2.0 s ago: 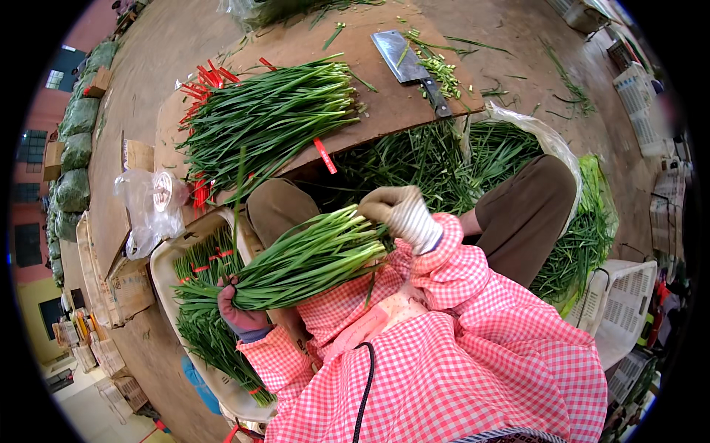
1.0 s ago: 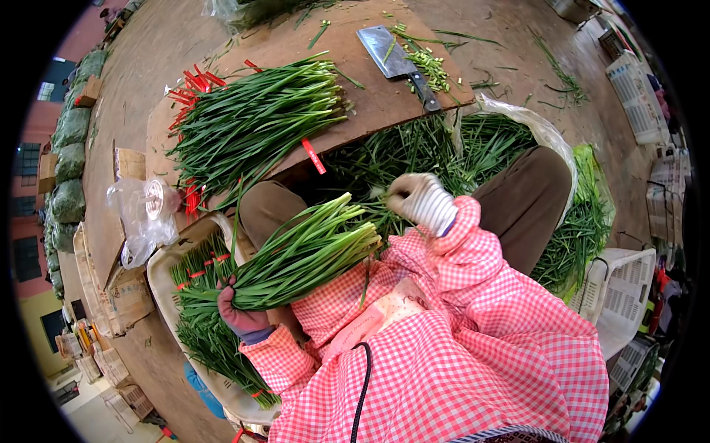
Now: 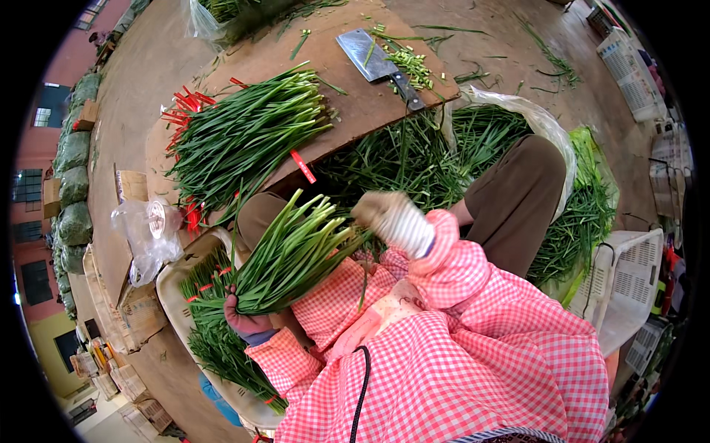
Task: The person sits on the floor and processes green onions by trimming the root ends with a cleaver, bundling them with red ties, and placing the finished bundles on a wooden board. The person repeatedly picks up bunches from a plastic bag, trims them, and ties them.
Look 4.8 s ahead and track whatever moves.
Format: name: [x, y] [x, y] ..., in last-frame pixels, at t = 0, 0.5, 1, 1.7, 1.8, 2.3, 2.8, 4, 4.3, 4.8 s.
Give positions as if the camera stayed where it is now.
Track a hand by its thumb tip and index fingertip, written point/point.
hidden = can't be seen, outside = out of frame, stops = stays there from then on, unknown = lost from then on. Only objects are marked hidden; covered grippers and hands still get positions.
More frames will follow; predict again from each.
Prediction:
bunch of green onions: [283, 260] [274, 258] [261, 268] [272, 267] [269, 267] [214, 193] [422, 111] [376, 134] [371, 131] [385, 132]
left hand: [232, 299]/[228, 286] [226, 296]/[221, 282] [213, 292]/[213, 279] [206, 285]/[213, 280] [203, 282]/[212, 272] [219, 232]/[220, 187] [386, 233]/[358, 185] [399, 222]/[395, 212] [392, 227]/[387, 218] [412, 231]/[392, 200]
right hand: [358, 213]/[358, 211] [378, 207]/[369, 188] [310, 223]/[308, 215] [427, 173]/[428, 151] [393, 185]/[396, 150] [282, 249]/[274, 215] [401, 126]/[394, 117] [414, 161]/[409, 163] [400, 169]/[397, 170] [389, 198]/[390, 185]

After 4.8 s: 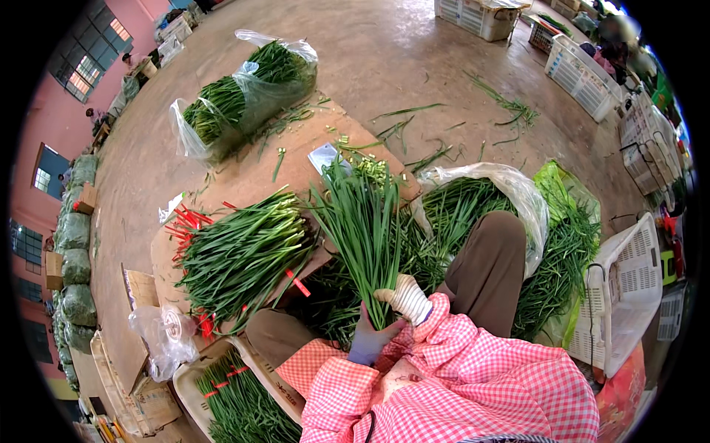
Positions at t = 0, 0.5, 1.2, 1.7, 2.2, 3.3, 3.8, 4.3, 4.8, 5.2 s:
bunch of green onions: [364, 238] [359, 242] [367, 243] [361, 242] [364, 244] [367, 245] [382, 218] [373, 232] [382, 224] [389, 225]
left hand: [401, 320]/[379, 296] [390, 313]/[388, 307] [398, 314]/[390, 306] [388, 320]/[381, 311] [391, 319]/[382, 311] [393, 319]/[386, 313] [408, 313]/[359, 280] [410, 307]/[396, 287] [408, 314]/[396, 297] [398, 320]/[388, 302]
right hand: [376, 296]/[376, 283] [395, 264]/[402, 261] [363, 202]/[365, 199] [413, 180]/[413, 168] [368, 222]/[393, 219] [425, 168]/[423, 149] [374, 297]/[383, 283] [387, 288]/[403, 284] [384, 292]/[394, 274] [425, 237]/[426, 210]

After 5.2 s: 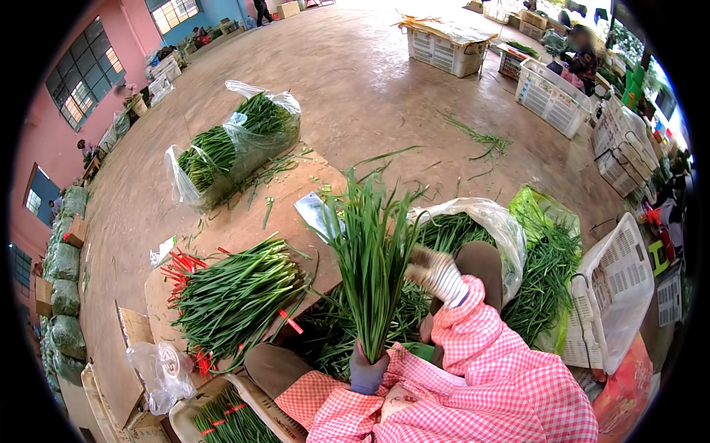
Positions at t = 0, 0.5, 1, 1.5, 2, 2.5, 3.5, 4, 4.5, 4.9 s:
bunch of green onions: [371, 266] [376, 273] [380, 274] [372, 283] [371, 278] [344, 278] [288, 287] [328, 227] [199, 319] [214, 304]
left hand: [387, 351]/[375, 336] [381, 353]/[361, 331] [382, 356]/[359, 333] [368, 363]/[348, 339] [363, 357]/[340, 331] [332, 359]/[311, 332] [323, 362]/[321, 350] [379, 322]/[359, 307] [283, 339]/[246, 322] [272, 303]/[238, 281]
right hand: [403, 273]/[402, 249] [433, 212]/[430, 211] [402, 214]/[401, 217] [443, 183]/[438, 187] [423, 247]/[421, 244] [423, 248]/[418, 248] [333, 361]/[323, 321] [333, 315]/[336, 295] [255, 299]/[245, 287] [271, 297]/[261, 281]

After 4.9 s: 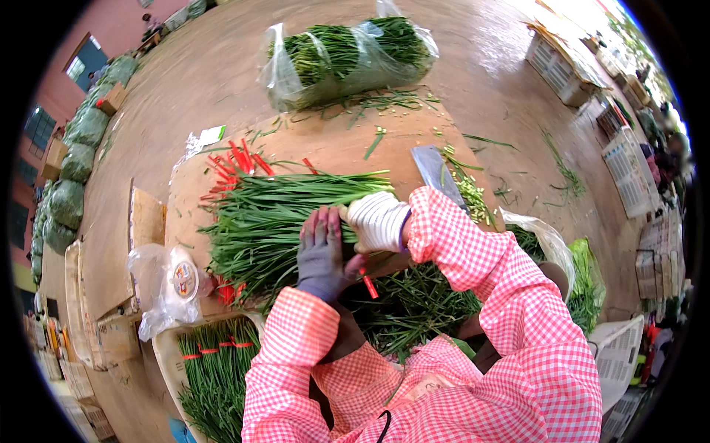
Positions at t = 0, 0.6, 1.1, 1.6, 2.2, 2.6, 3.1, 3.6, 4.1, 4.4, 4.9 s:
large bundle of green onions: [294, 230] [294, 230] [294, 230] [294, 230] [294, 230] [294, 230] [294, 230] [294, 230] [294, 230] [294, 230] [313, 214]
single green onion stalk: hidden hidden hidden [361, 198] [441, 167] hidden hidden hidden hidden hidden hidden
left hand: [364, 252]/[334, 209] [359, 237]/[341, 189] [364, 244]/[343, 192] [364, 249]/[343, 199] [365, 248]/[346, 197] [373, 255]/[345, 197] [365, 243]/[342, 180] [366, 241]/[345, 182] [364, 242]/[340, 182] [364, 257]/[347, 185] [348, 234]/[341, 177]
right hand: [363, 243]/[357, 220] [415, 204]/[408, 192] [408, 198]/[406, 193] [392, 194]/[393, 195] [495, 146]/[496, 150] [576, 191]/[575, 196] [428, 265]/[429, 259] [386, 206]/[387, 204] [418, 243]/[416, 237] [402, 235]/[408, 228] [416, 288]/[421, 284]

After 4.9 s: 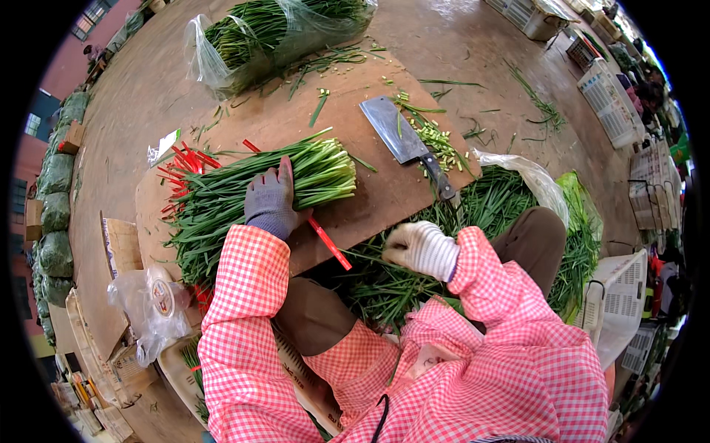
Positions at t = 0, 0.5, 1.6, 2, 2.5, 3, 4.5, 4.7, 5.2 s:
large bundle of green onions: [264, 202] [262, 199] [265, 187] [260, 192] [253, 208] [268, 215] [288, 232] [287, 228] [284, 222]
red tie: [328, 243] [328, 231] [325, 214] [325, 214] [325, 214] [325, 214] [324, 175] [306, 170] [331, 170]
left hand: [304, 213]/[281, 156] [309, 217]/[281, 160] [320, 228]/[291, 154] [324, 227]/[299, 162] [326, 223]/[292, 162] [329, 236]/[296, 168] [346, 252]/[318, 196] [344, 244]/[308, 181] [343, 224]/[311, 180]
right hand: [387, 257]/[393, 250] [348, 252]/[349, 265] [348, 140]/[343, 138] [340, 133]/[339, 133] [295, 185]/[290, 185] [324, 145]/[322, 149] [322, 154]/[325, 154] [306, 158]/[308, 154] [343, 159]/[349, 158]

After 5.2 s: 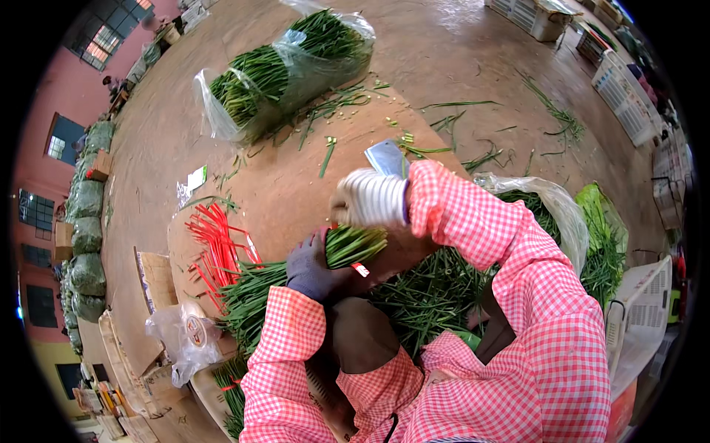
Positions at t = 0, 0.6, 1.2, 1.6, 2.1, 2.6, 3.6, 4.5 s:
large bundle of green onions: [300, 271] [304, 262] [318, 254] stops
red tie: [335, 227] [310, 201] [310, 201] [310, 201] hidden hidden hidden hidden
small handful of green onions: hidden hidden hidden hidden [507, 236] [485, 222] [496, 224] [499, 233]
clear plastic bag of green onions: [535, 218] [535, 218] [535, 218] [528, 231] [520, 238] stops
left hand: [353, 271]/[323, 230] [351, 282]/[311, 224] [348, 288]/[310, 227] [419, 296]/[396, 246] [502, 258]/[478, 229] [474, 251]/[470, 237] [501, 254]/[492, 246] [487, 255]/[487, 250]
right hand: [347, 215]/[353, 211] [374, 226]/[375, 221] [435, 193]/[438, 189] [551, 244]/[548, 244] [515, 280]/[511, 281] [516, 281]/[513, 281] [538, 259]/[535, 264] [557, 304]/[558, 306]

